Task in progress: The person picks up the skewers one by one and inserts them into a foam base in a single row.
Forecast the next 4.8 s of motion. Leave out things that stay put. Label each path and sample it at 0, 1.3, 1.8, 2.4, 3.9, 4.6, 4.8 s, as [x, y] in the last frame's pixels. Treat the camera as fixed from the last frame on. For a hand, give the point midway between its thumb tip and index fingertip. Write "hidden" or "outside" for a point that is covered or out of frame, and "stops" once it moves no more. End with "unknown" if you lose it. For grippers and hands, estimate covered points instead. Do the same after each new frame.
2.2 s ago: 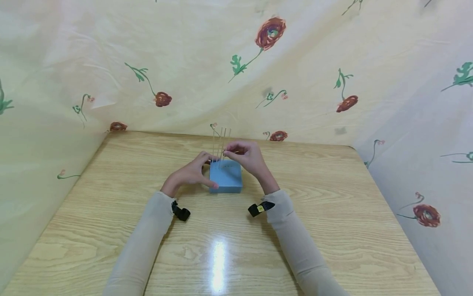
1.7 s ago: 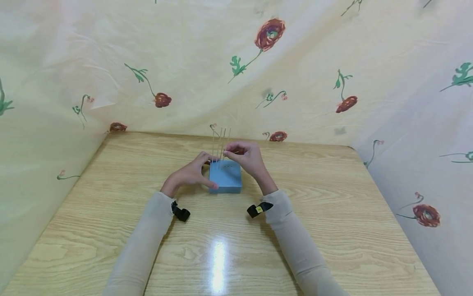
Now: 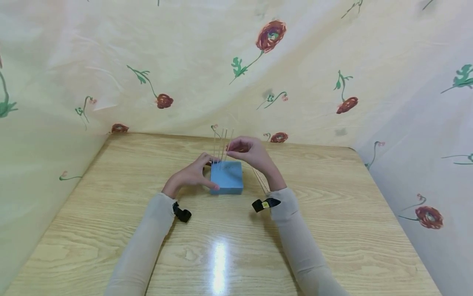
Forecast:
thin wooden skewer: hidden [260, 180] [262, 180] [274, 167] [274, 170] stops
right hand: [235, 151] [268, 173] [268, 173] [280, 168] [281, 171] stops

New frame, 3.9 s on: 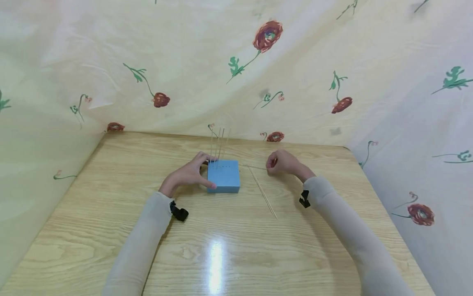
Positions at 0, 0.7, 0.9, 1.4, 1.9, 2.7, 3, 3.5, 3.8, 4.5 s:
thin wooden skewer: [271, 169] [271, 171] [271, 170] [268, 166] [268, 155] [260, 132] [257, 133] [252, 135] [247, 136] [234, 143]
right hand: [278, 170] [280, 172] [279, 171] [271, 162] [269, 148] [266, 137] [263, 136] [258, 140] [252, 143] [240, 147]

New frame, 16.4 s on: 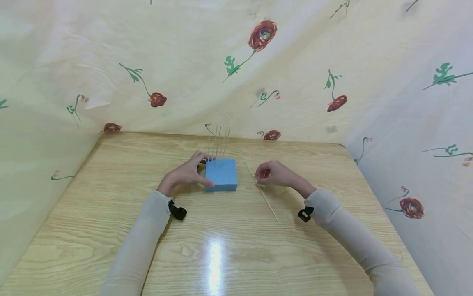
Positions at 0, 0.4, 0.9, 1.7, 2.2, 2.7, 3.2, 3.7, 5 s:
thin wooden skewer: [265, 197] [265, 196] [265, 196] [274, 185] [276, 183] [277, 181] [277, 181] [277, 181] [273, 170]
right hand: [265, 180] [265, 183] [266, 183] [272, 179] [276, 180] [279, 180] [280, 180] [280, 181] [274, 166]

